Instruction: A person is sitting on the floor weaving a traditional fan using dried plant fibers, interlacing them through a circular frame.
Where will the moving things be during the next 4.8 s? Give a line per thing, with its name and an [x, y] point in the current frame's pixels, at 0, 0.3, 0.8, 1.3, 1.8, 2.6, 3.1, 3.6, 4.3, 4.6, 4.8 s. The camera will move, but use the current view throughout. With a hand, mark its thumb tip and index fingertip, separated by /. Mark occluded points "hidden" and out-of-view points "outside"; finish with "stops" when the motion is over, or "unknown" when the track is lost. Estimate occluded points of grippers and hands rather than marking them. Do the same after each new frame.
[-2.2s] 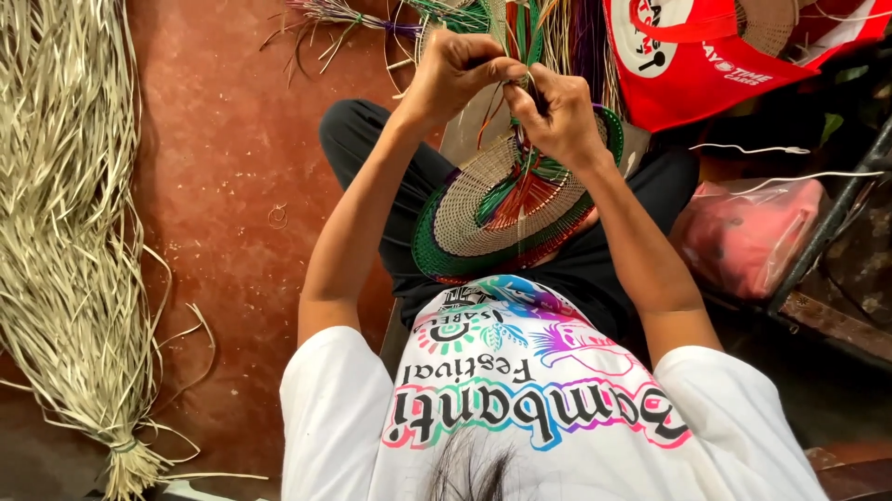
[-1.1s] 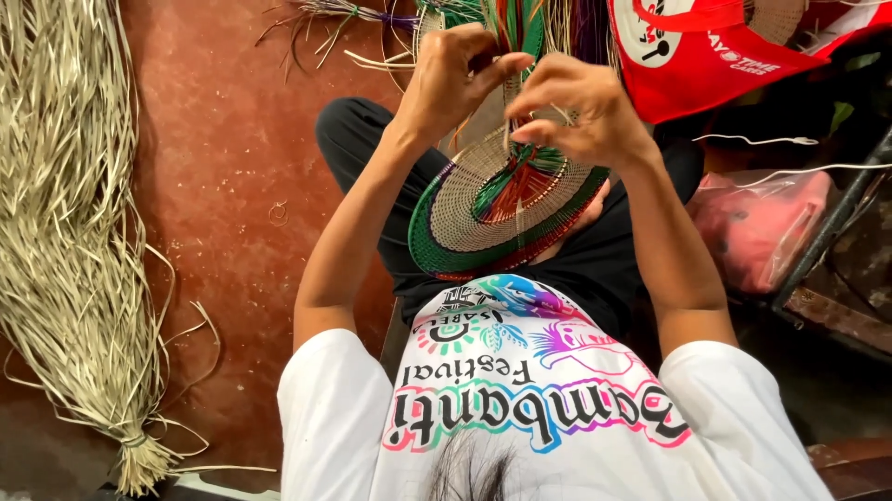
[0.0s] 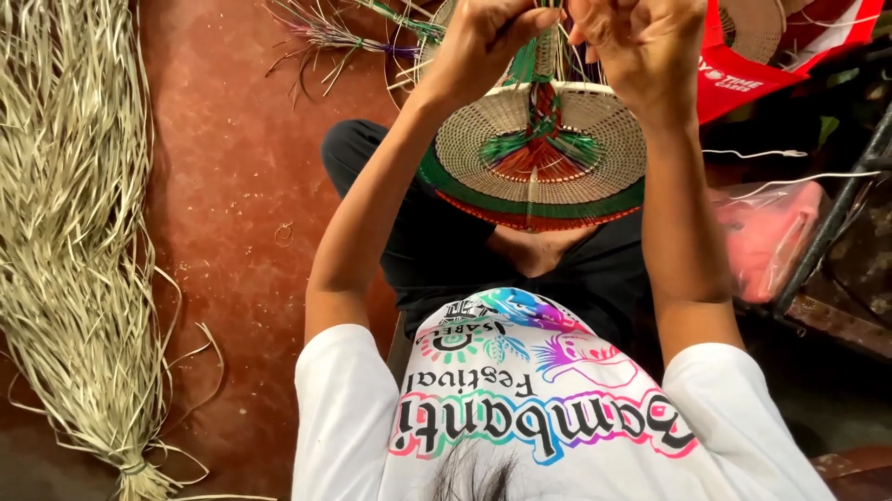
round woven fan with green rim: [541, 145] [538, 133] [512, 144] [514, 146] [507, 148] [499, 156] [493, 158] [475, 165] [468, 183] [503, 184] [518, 176]
left hand: [551, 19]/[527, 47] [550, 16]/[524, 38] [521, 43]/[496, 55] [530, 64]/[514, 53] [513, 53]/[488, 68] [496, 56]/[467, 66] [484, 69]/[454, 80] [456, 83]/[422, 95] [425, 75]/[423, 92] [466, 97]/[465, 77] [501, 83]/[494, 70]
right hand: [572, 7]/[581, 17] outside [496, 98]/[511, 79] [550, 49]/[530, 49] [525, 52]/[535, 11] [508, 86]/[513, 66] [487, 79]/[491, 78] [470, 74]/[483, 81] [439, 86]/[448, 50] [469, 100]/[486, 101] [496, 86]/[512, 90]

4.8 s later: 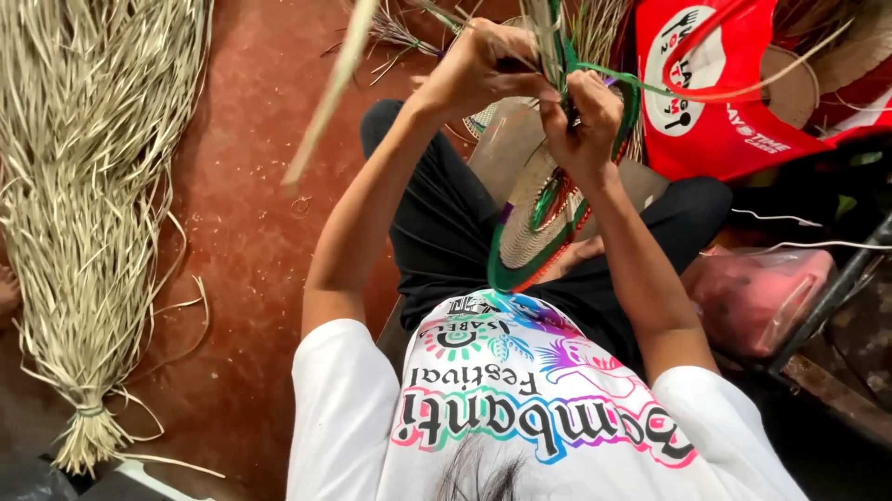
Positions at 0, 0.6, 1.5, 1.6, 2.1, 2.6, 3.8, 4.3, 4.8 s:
round woven fan with green rim: [555, 189] [550, 184] [554, 182] [564, 180] [599, 176] [572, 163] [566, 152] [561, 156] [551, 166]
left hand: [556, 96]/[551, 83] [556, 73]/[555, 77] [587, 69]/[564, 70] [607, 74]/[578, 60] [698, 53]/[679, 36] [633, 45]/[629, 52] [605, 66]/[570, 64] [593, 81]/[556, 81] [561, 84]/[564, 82]
right hand: [547, 99]/[562, 105] [587, 64]/[599, 29] [603, 80]/[601, 97] [629, 66]/[616, 77] [829, 7]/[794, 1] [719, 22]/[697, 35] [587, 91]/[601, 84] [612, 61]/[593, 57] [592, 58]/[591, 50]

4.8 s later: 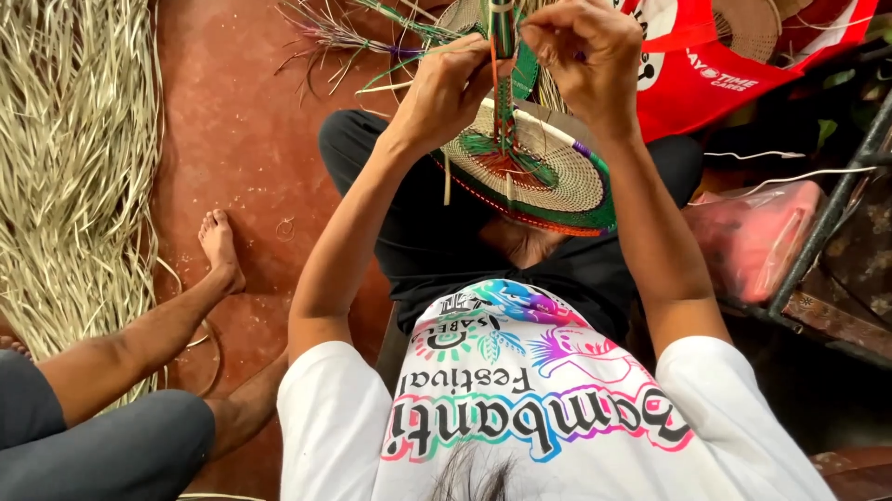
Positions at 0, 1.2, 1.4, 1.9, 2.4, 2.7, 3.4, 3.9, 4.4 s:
round woven fan with green rim: [507, 156] [503, 162] [495, 158] [501, 190] [521, 190] [528, 191] [530, 180] stops
left hand: [502, 70]/[505, 68] [507, 71]/[480, 86] [483, 55]/[475, 69] [491, 95]/[482, 78] [516, 82]/[520, 69] [526, 70]/[529, 65] [515, 61]/[497, 73] [518, 67]/[487, 75] [526, 59]/[493, 90]
right hand: [531, 38]/[525, 30] [551, 21]/[542, 29] outside [483, 106]/[488, 90] [511, 95]/[534, 99] [524, 84]/[525, 92] [517, 55]/[525, 63] [541, 72]/[542, 80] [545, 4]/outside

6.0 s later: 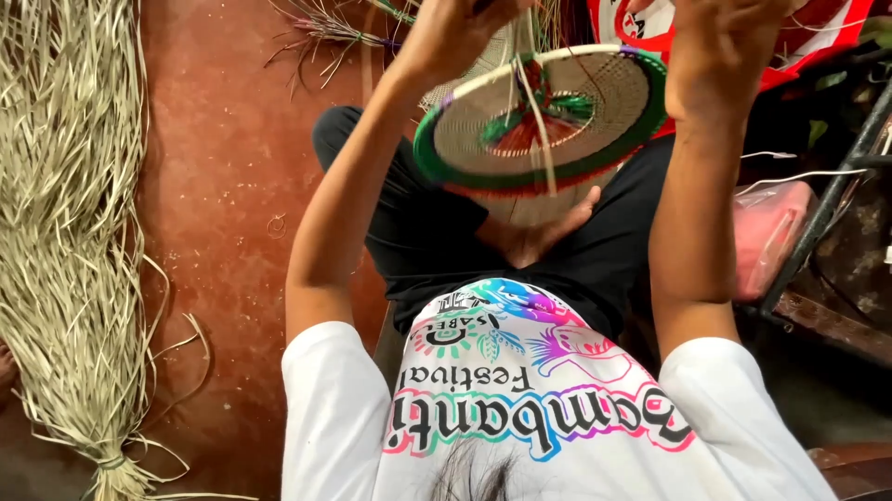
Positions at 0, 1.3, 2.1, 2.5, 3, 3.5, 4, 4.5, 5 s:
round woven fan with green rim: [538, 117] [492, 151] [487, 153] [481, 156] [486, 156] [488, 164] [524, 157] [526, 187] [527, 186]
left hand: [523, 5]/[512, 16] [489, 36]/[462, 50] [489, 54]/[463, 71] [464, 53]/[449, 65] [478, 65]/[460, 70] [476, 48]/[477, 57] [474, 71]/[480, 34] [526, 70]/[510, 83] [521, 69]/[500, 84]
right hand: outside/[643, 10] [484, 136]/[481, 132] [493, 5]/[499, 4] [501, 122]/[503, 107] [492, 64]/[490, 58] outside [474, 92]/[495, 85] [518, 97]/[538, 116] [577, 44]/[564, 43]

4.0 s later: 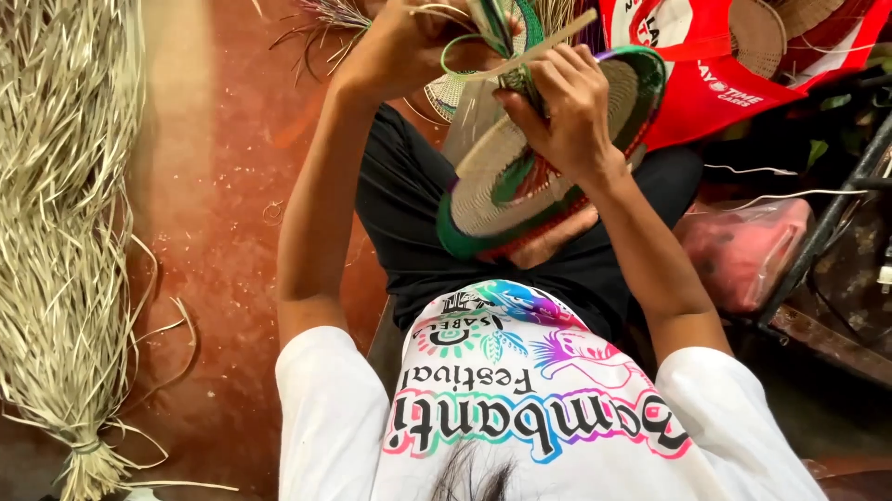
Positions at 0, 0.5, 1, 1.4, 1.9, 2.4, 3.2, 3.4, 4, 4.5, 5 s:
round woven fan with green rim: [541, 160] [539, 190] [541, 189] [542, 190] [541, 187] [544, 187] [528, 144] [528, 148] [522, 148] [521, 156] [516, 162]
left hand: [497, 70]/[506, 32] [549, 72]/[531, 84] [543, 71]/[520, 85] [552, 75]/[531, 88] [556, 70]/[533, 83] [563, 75]/[540, 84] [547, 45]/[555, 41] [546, 49]/[544, 49] [533, 53]/[512, 50] [532, 58]/[505, 68] [514, 75]/[478, 90]
right hand: [495, 91]/[516, 85] [536, 99]/[555, 119] [603, 49]/[589, 47] [615, 41]/[583, 62] [553, 162]/[540, 117] [584, 66]/[568, 62] [582, 53]/[589, 20] [561, 30]/[567, 9] [523, 94]/[544, 73] [646, 56]/[601, 42] [554, 52]/[548, 66]

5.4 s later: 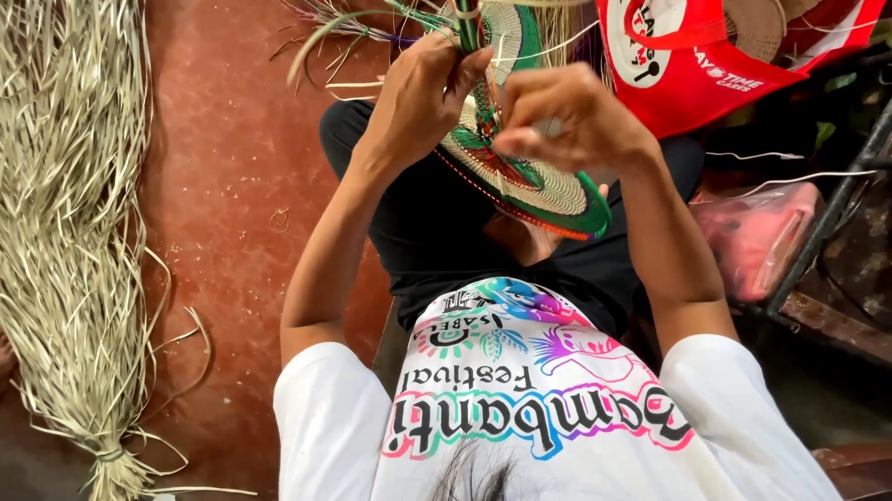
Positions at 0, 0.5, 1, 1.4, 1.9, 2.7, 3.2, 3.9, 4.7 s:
round woven fan with green rim: [498, 156] [500, 157] [500, 163] [543, 181] [546, 187] [546, 186] [553, 180] [555, 182] [559, 185]
left hand: [486, 61]/[459, 79] [496, 76]/[475, 78] [467, 58]/[462, 70] [512, 77]/[517, 56] [535, 56]/[549, 52] [546, 44]/[515, 71] [561, 69]/[539, 65] [554, 53]/[523, 83] [579, 65]/[537, 81]
right hand: [504, 140]/[517, 147] [517, 45]/[509, 62] [509, 80]/[512, 33] [504, 79]/[509, 71] [517, 91]/[535, 74] [536, 98]/[530, 98] [576, 47]/[577, 57] [574, 54]/[578, 55] outside/[711, 31]

